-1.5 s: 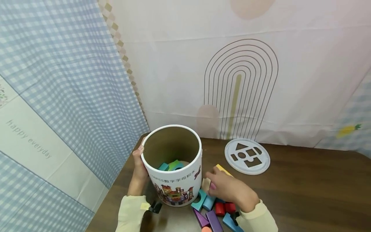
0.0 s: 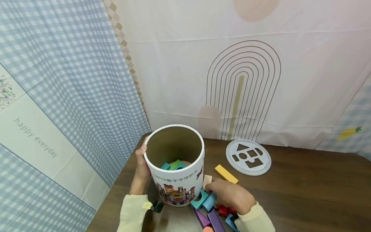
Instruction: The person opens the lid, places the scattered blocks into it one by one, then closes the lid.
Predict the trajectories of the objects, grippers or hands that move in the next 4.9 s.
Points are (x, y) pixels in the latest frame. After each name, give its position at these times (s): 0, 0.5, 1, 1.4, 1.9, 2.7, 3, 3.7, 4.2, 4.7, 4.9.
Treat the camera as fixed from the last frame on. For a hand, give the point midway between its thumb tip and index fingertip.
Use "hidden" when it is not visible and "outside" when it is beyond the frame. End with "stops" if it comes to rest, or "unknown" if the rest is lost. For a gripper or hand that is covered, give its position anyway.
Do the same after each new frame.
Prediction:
light blue cylinder block: (210, 201) (214, 197) (212, 187) (203, 160) (174, 144) hidden hidden hidden hidden hidden hidden
right hand: (215, 201) (214, 195) (213, 184) (208, 163) (175, 144) (178, 176) (172, 167) (184, 161) (213, 163) (220, 176) (222, 173)

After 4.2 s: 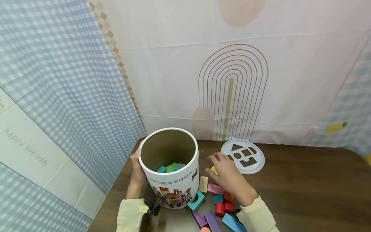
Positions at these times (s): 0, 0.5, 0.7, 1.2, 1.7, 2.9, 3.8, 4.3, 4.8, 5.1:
yellow rectangular block: (214, 171) (214, 171) (214, 172) (215, 171) (211, 171) (159, 154) hidden hidden hidden hidden
right hand: (208, 164) (216, 177) (217, 174) (219, 174) (217, 170) (180, 147) (172, 165) (184, 155) (222, 180) (232, 189)

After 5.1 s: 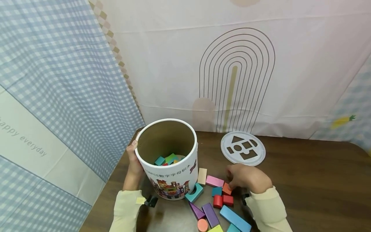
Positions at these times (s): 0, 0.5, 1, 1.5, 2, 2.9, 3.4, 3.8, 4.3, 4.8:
orange cube block: (227, 189) (225, 192) (223, 180) (221, 168) (210, 154) (169, 153) hidden hidden hidden hidden
red cube block: (228, 200) (228, 200) (236, 206) (245, 212) hidden hidden hidden hidden hidden hidden
right hand: (231, 183) (225, 190) (227, 188) (219, 173) (205, 156) (165, 159) (168, 166) (160, 141) (199, 136) (205, 184)

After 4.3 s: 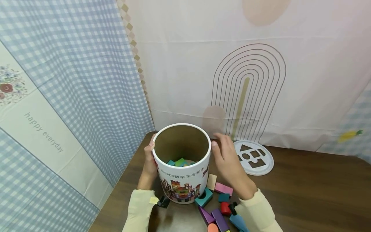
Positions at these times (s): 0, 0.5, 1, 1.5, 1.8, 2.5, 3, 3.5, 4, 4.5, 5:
pink rectangular block: (224, 189) (221, 188) (219, 188) (222, 179) (222, 168) (218, 151) (208, 156) (202, 155) (189, 148) hidden hidden
right hand: (213, 140) (215, 188) (224, 188) (224, 182) (222, 169) (217, 153) (206, 159) (203, 155) (189, 151) (187, 147) (188, 161)

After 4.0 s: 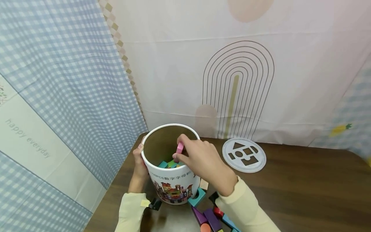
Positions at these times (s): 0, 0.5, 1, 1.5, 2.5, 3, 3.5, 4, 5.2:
pink rectangular block: (180, 149) hidden hidden hidden (183, 159) stops
natural wood rectangular block: (204, 184) (204, 184) (204, 184) (204, 184) (204, 184) (204, 184) (205, 182) (210, 176) hidden
right hand: (178, 152) (176, 148) (179, 162) (178, 167) (197, 140) (206, 177) (207, 184) (209, 175) (165, 175)

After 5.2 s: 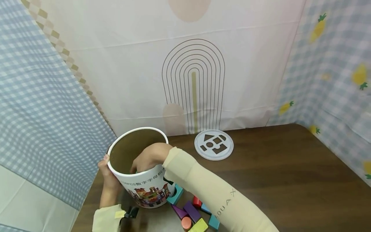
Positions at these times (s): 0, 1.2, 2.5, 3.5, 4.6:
teal arch block: (176, 195) (176, 195) (173, 183) (137, 167) (136, 168)
right hand: (138, 181) (171, 161) (172, 181) (141, 166) (131, 158)

